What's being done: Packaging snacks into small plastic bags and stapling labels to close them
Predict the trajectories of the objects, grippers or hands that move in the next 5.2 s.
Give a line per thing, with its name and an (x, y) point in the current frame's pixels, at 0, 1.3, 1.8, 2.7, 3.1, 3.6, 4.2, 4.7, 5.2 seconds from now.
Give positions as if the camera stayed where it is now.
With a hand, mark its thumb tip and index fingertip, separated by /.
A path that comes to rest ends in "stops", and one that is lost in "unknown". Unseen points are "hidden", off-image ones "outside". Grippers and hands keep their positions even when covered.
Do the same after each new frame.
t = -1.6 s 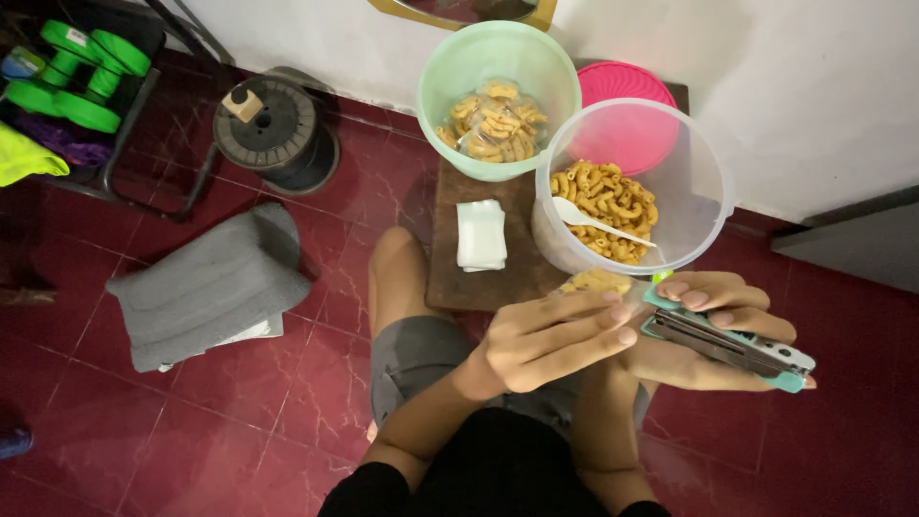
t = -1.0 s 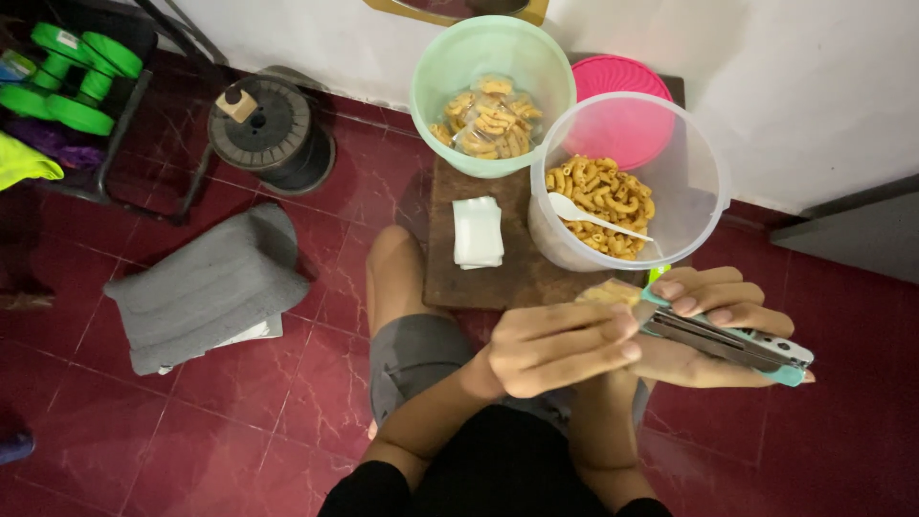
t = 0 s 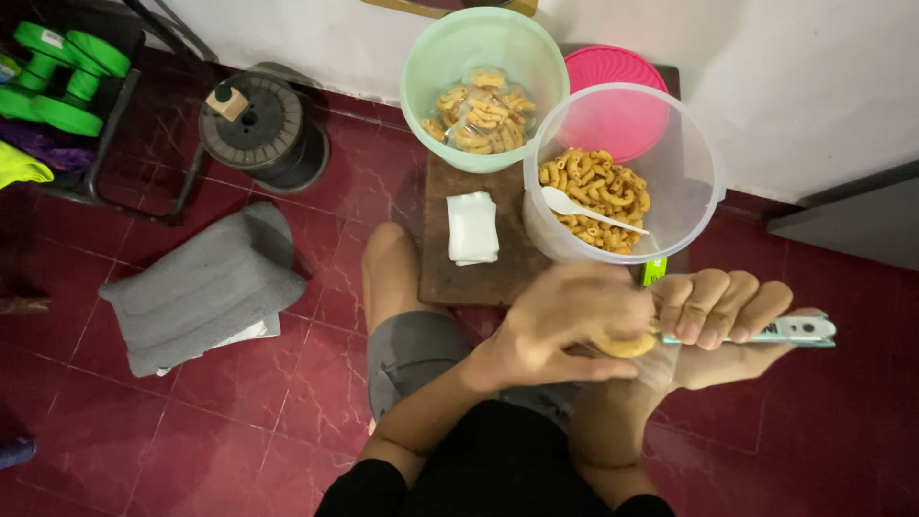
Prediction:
teal and silver stapler: (754, 332) (726, 321) (724, 329) (600, 304) (572, 287) (536, 264) stops
small filled snack bag: (625, 342) (597, 301) (600, 307) (546, 234) (530, 243) (477, 251) (507, 216) hidden hidden
left hand: (617, 345)/(636, 298) (612, 308)/(607, 264) (625, 323)/(616, 276) (578, 250)/(566, 209) (548, 248)/(534, 214) (492, 244)/(477, 221) (479, 262)/(467, 234) (458, 259)/(449, 247) (449, 263)/(441, 251)
right hand: (805, 318)/(736, 337) (753, 320)/(714, 323) (777, 313)/(710, 332) (588, 313)/(595, 294) (529, 283)/(529, 280) (523, 272)/(510, 273) (515, 227)/(543, 189) (536, 48)/(525, 31) (509, 75)/(513, 74)

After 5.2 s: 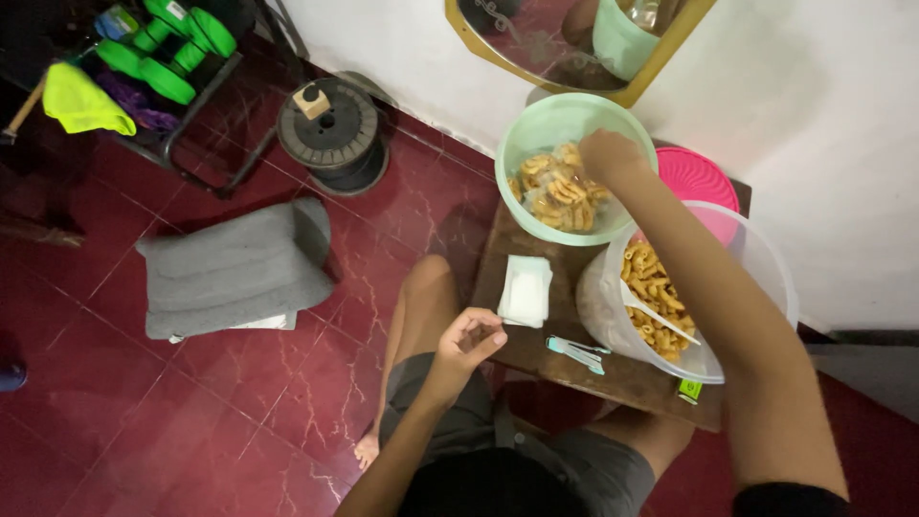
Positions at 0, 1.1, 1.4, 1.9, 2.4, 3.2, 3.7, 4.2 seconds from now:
small clear plastic bag: hidden hidden hidden (533, 288) (533, 288) (598, 363) (629, 411) (620, 432)
left hand: (506, 335)/(499, 320) (567, 360)/(569, 351) (560, 359)/(564, 352) (542, 351)/(548, 346) (529, 344)/(534, 341) (588, 370)/(590, 373) (610, 414)/(610, 406) (608, 436)/(619, 426)
right hand: (594, 161)/(598, 160) (587, 383)/(581, 391) (572, 359)/(569, 350) (533, 307)/(542, 283) (527, 304)/(532, 289) (598, 406)/(616, 391) (654, 435)/(657, 427) (635, 448)/(613, 429)

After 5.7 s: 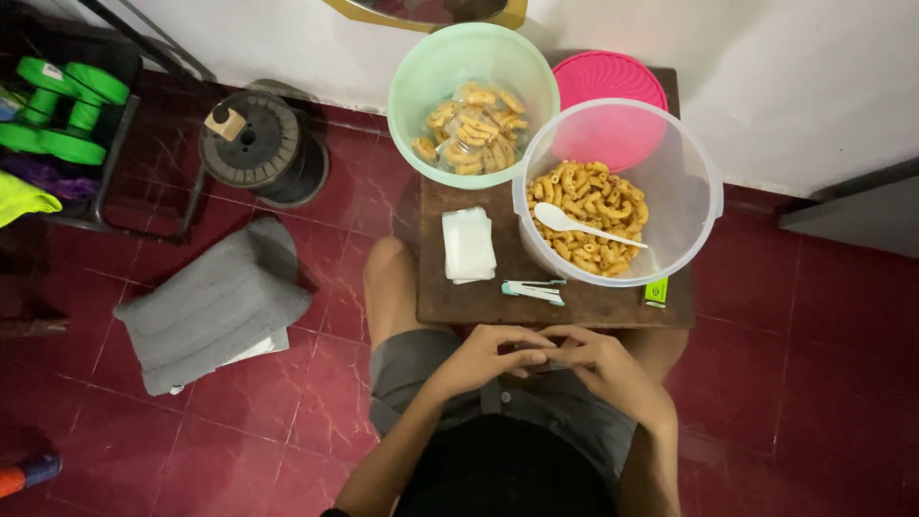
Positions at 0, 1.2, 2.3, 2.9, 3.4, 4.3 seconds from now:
small clear plastic bag: (546, 359) (500, 320) (503, 311) stops
white plastic spoon: (577, 225) (577, 225) (572, 224) (593, 182) (584, 187) (578, 185)
left hand: (549, 358)/(554, 345) (488, 324)/(495, 311) (495, 319)/(499, 304) (503, 311)/(508, 297) stops
right hand: (561, 362)/(533, 352) (537, 337)/(526, 307) (616, 234)/(616, 228) (635, 184)/(631, 189) (620, 179)/(626, 191) (600, 179)/(601, 182)

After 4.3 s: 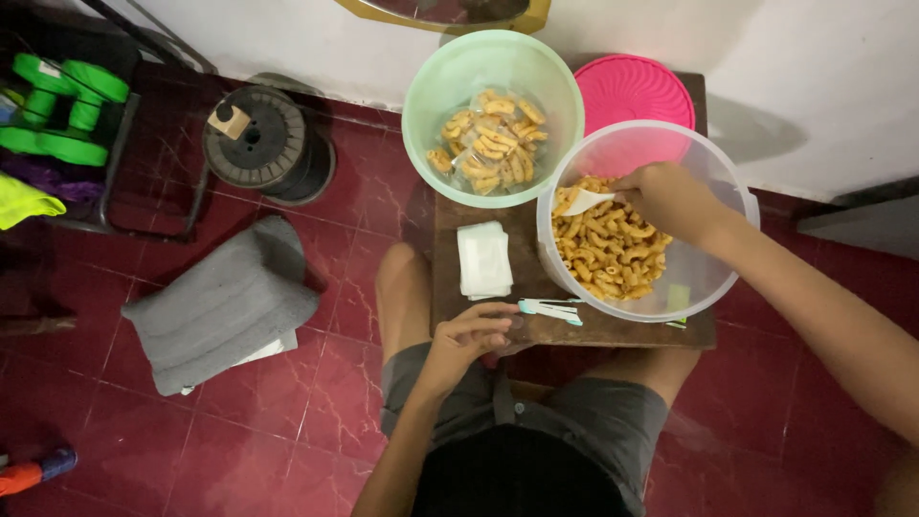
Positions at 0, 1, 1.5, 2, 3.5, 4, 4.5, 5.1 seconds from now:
small clear plastic bag: (513, 336) (510, 335) (511, 336) (516, 334) (548, 358) (552, 358) (550, 354) (571, 356)
white plastic spoon: (593, 200) (596, 206) (591, 201) (626, 224) (627, 358) (616, 363) (597, 362) (593, 381)
left hand: (510, 341)/(513, 323) (504, 342)/(508, 324) (506, 342)/(511, 324) (511, 338)/(520, 320) (543, 365)/(552, 341) (548, 365)/(556, 342) (554, 368)/(543, 321) (543, 360)/(544, 314)
right hand: (616, 194)/(616, 196) (634, 204)/(626, 207) (625, 195)/(609, 191) (693, 225)/(652, 205) (717, 353)/(668, 331) (700, 365)/(656, 338) (701, 357)/(633, 330) (672, 393)/(632, 349)

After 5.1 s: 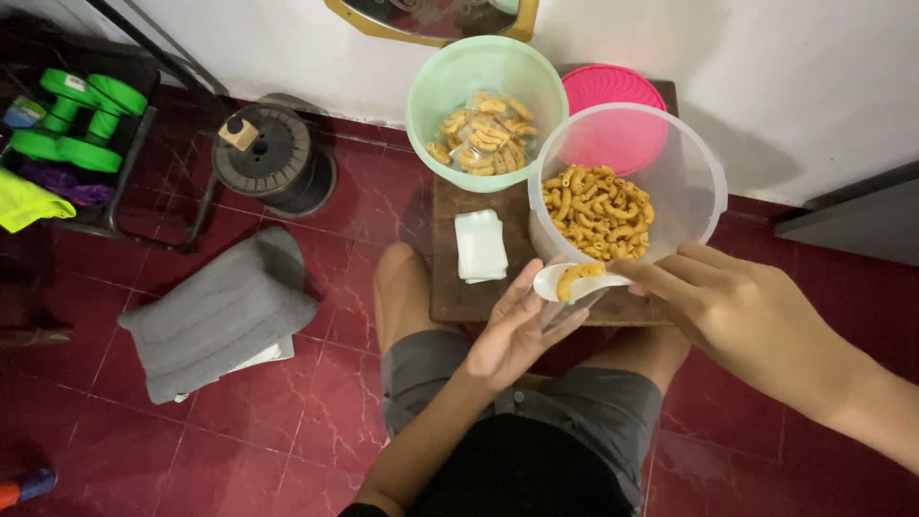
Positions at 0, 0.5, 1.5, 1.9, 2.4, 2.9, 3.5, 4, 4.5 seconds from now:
small clear plastic bag: (563, 299) (572, 302) (556, 306) (548, 299) (546, 295) (548, 268) (587, 231) (579, 265) (576, 277)
white plastic spoon: (582, 280) (592, 285) (599, 297) (598, 291) (597, 279) (598, 205) (585, 213) (569, 224) (569, 224)
left hand: (537, 302)/(538, 263) (543, 307)/(548, 279) (540, 302)/(539, 277) (536, 293)/(533, 260) (534, 284)/(527, 243) (524, 258)/(513, 226) (558, 226)/(547, 219) (581, 280)/(575, 230) (583, 284)/(580, 251)
right hand: (654, 308)/(616, 266) (694, 296)/(620, 269) (691, 295)/(648, 284) (678, 299)/(646, 286) (697, 290)/(647, 277) (642, 215)/(638, 202) (611, 257)/(618, 208) (575, 272)/(595, 257) (584, 276)/(601, 264)

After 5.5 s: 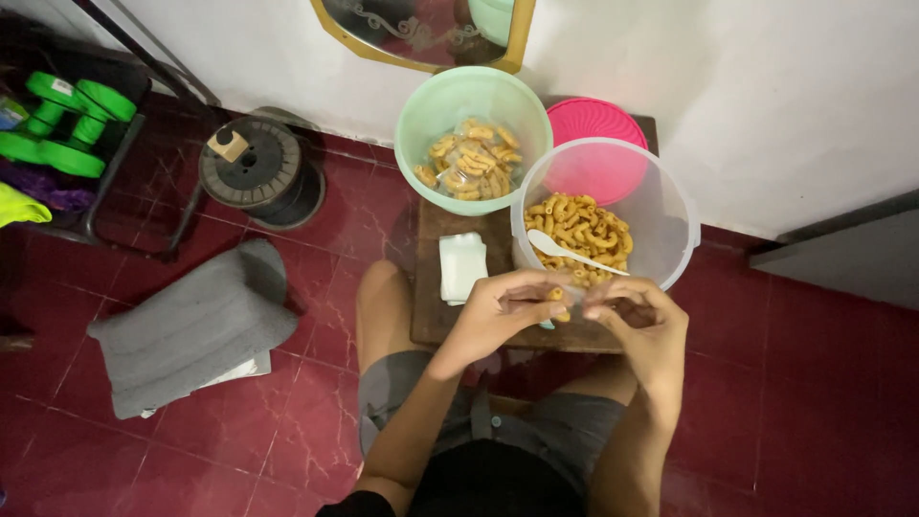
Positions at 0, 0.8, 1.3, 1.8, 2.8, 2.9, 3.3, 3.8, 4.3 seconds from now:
small clear plastic bag: (566, 300) (512, 247) (504, 240) (505, 240) (505, 252) (506, 253) (509, 262) stops
white plastic spoon: (566, 253) (561, 253) (579, 231) (585, 209) (598, 195) (608, 193) (578, 233) (574, 231) (562, 215)
left hand: (565, 310)/(566, 274) (514, 251)/(519, 225) (503, 240)/(508, 219) (507, 242)/(512, 219) (502, 255)/(510, 228) (503, 258)/(511, 230) (507, 266)/(515, 234) stops
right hand: (580, 311)/(600, 288) (592, 271)/(592, 263) (617, 246)/(619, 242) (626, 215)/(618, 211) (649, 215)/(653, 214) (663, 214)/(663, 211) (615, 241)/(621, 236) (602, 239)/(610, 231) (585, 220)/(594, 217)

